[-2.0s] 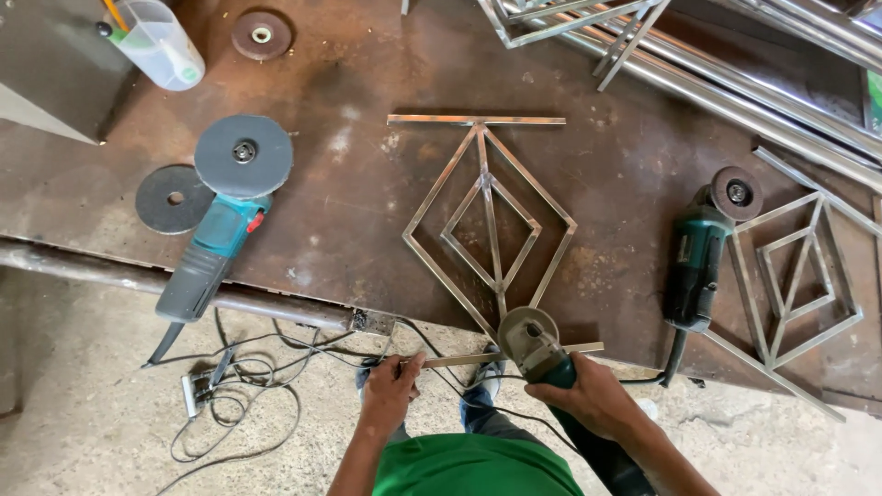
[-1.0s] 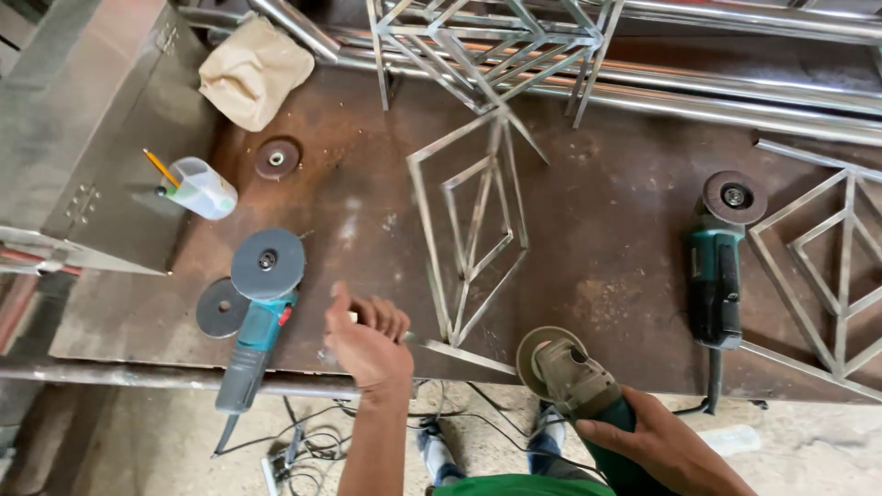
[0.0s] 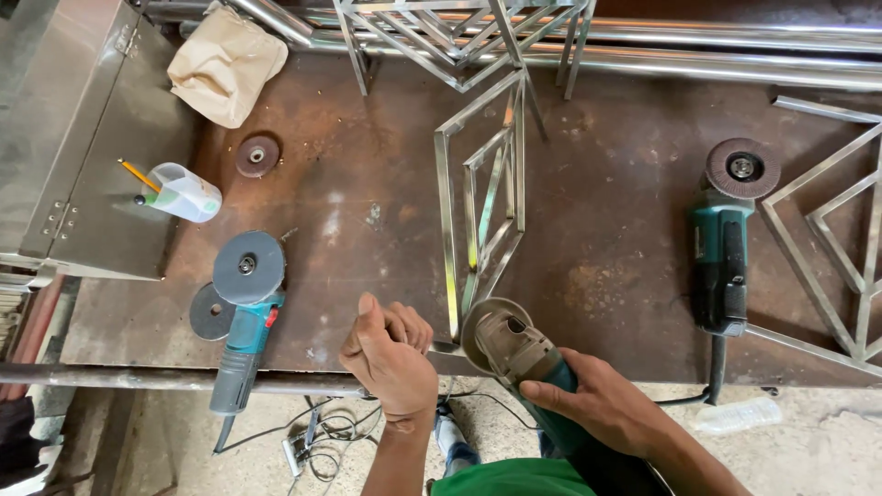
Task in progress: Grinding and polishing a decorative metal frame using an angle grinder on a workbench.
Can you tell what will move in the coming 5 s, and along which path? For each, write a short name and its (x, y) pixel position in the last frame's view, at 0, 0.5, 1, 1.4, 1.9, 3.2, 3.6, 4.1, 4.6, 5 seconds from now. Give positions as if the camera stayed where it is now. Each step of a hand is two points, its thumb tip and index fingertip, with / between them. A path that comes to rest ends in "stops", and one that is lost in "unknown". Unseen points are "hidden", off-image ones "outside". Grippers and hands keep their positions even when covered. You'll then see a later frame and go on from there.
diamond-pattern metal frame: (488, 209) (488, 209) (484, 206) (483, 206) (483, 207) (470, 208) stops
dark green angle grinder with metal head: (551, 386) (555, 384) (554, 384) (551, 380) (551, 379) (549, 393) (551, 399) (546, 396) (537, 422) (543, 394)
left hand: (365, 300)/(393, 348) (371, 303)/(397, 351) (376, 301)/(404, 352) (380, 299)/(405, 354) (381, 299)/(408, 351) (361, 297)/(391, 349) (360, 292)/(388, 343) (360, 290)/(387, 341) (350, 292)/(381, 341) (348, 292)/(376, 340)
right hand: (522, 381)/(538, 386) (525, 380)/(545, 387) (516, 384)/(543, 384) (516, 379)/(550, 386) (517, 376)/(548, 380) (516, 386)/(547, 396) (521, 392)/(544, 402) (519, 387)/(543, 397) (510, 418)/(522, 406) (518, 385)/(533, 389)

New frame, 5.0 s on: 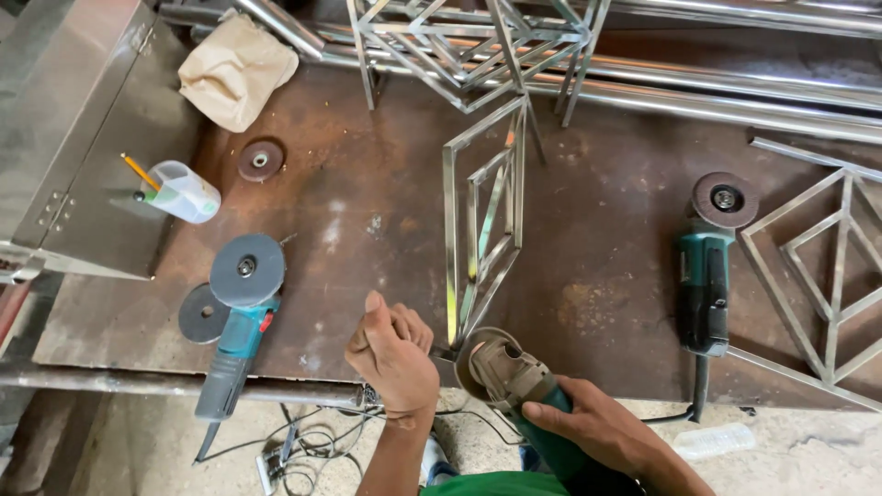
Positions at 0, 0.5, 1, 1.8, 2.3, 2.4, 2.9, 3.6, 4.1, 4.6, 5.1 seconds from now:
diamond-pattern metal frame: (489, 219) (450, 223) (411, 202) (404, 193) (399, 191) (398, 193) (394, 187) (392, 192) (394, 194) (397, 194) (389, 204)
dark green angle grinder with metal head: (546, 413) (550, 393) (461, 337) (464, 293) (461, 294) (461, 295) (447, 304) (446, 311) (457, 302) (473, 281) (492, 250)
left hand: (369, 297)/(392, 346) (251, 271)/(273, 319) (234, 249)/(276, 288) (208, 251)/(252, 280) (204, 254)/(249, 291) (204, 254)/(248, 291) (208, 256)/(250, 288) (210, 259)/(252, 288) (210, 260)/(257, 286) (207, 261)/(254, 290) (194, 263)/(239, 301)
right hand: (524, 402)/(534, 408) (536, 425)/(537, 375) (430, 355)/(448, 332) (442, 322)/(454, 302) (440, 324)/(449, 300) (439, 323)/(450, 301) (428, 335)/(440, 314) (423, 343)/(436, 322) (436, 329)/(442, 312) (451, 308)/(448, 292) (470, 268)/(472, 254)

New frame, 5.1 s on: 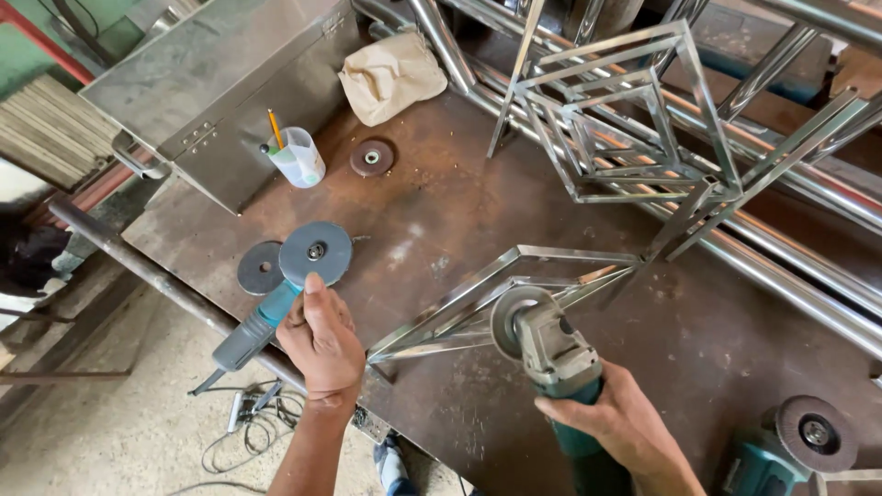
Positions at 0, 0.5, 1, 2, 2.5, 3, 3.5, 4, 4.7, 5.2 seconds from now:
diamond-pattern metal frame: (496, 304) (500, 301) (506, 299) (515, 303) (510, 302) (515, 304) (509, 303) (506, 305) stops
dark green angle grinder with metal head: (572, 394) (575, 396) (598, 375) (617, 387) (621, 379) (613, 390) (621, 384) (617, 385) (622, 379) (613, 388)
right hand: (543, 403)/(547, 382) (545, 401)/(550, 383) (576, 379)/(573, 359) (587, 381)/(594, 376) (597, 380)/(599, 368) (586, 390)/(584, 377) (596, 381)/(599, 374) (588, 383)/(592, 379) (600, 375)/(604, 373) (589, 380)/(595, 381)

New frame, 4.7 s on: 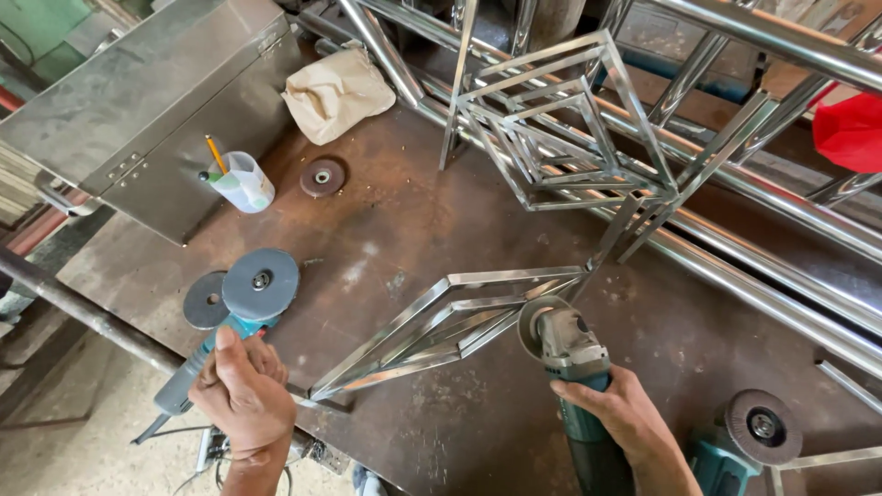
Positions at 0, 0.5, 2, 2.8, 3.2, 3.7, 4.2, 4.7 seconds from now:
dark green angle grinder with metal head: (584, 386) (576, 396) (570, 395) (525, 415) (519, 418) (524, 412) (510, 412) (507, 415)
right hand: (561, 385)/(567, 381) (551, 390)/(560, 389) (544, 394)/(551, 391) (493, 422)/(502, 408) (492, 431)/(503, 420) (496, 420)/(505, 401) (486, 428)/(496, 409) (488, 434)/(498, 411)

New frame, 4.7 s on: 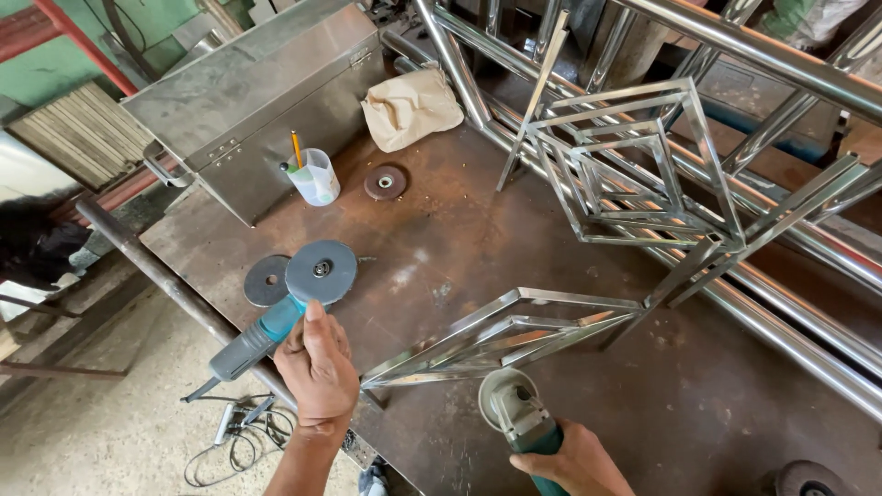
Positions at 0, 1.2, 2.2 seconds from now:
left hand: (308, 306)/(322, 351) (301, 281)/(311, 328) (301, 284)/(313, 329)

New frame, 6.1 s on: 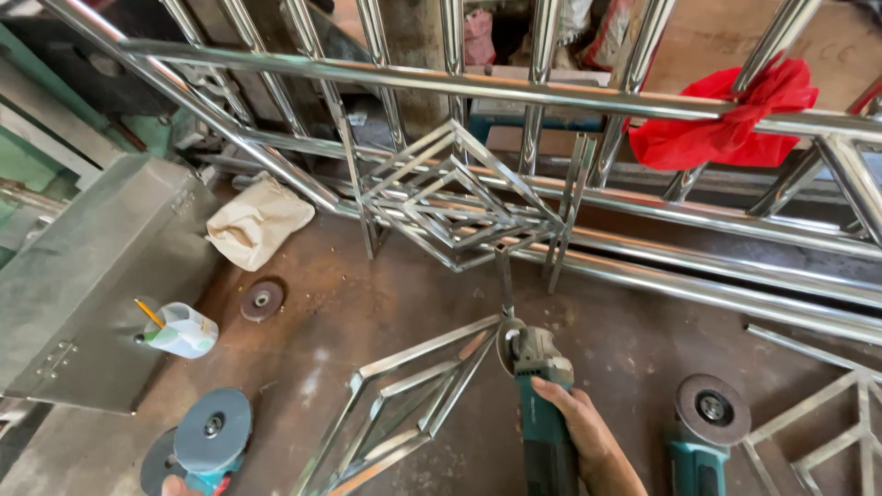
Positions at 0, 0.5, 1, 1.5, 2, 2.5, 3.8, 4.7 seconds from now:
dark green angle grinder with metal head: (543, 398) (541, 391) (536, 383) (537, 381) (542, 395) (541, 387) (546, 381) (561, 393)
right hand: (538, 373)/(526, 391) (534, 372)/(525, 392) (530, 368)/(524, 386) (529, 364)/(528, 379) (525, 377)/(529, 386) (512, 386)/(530, 382) (520, 379)/(536, 381) (544, 383)/(549, 389)

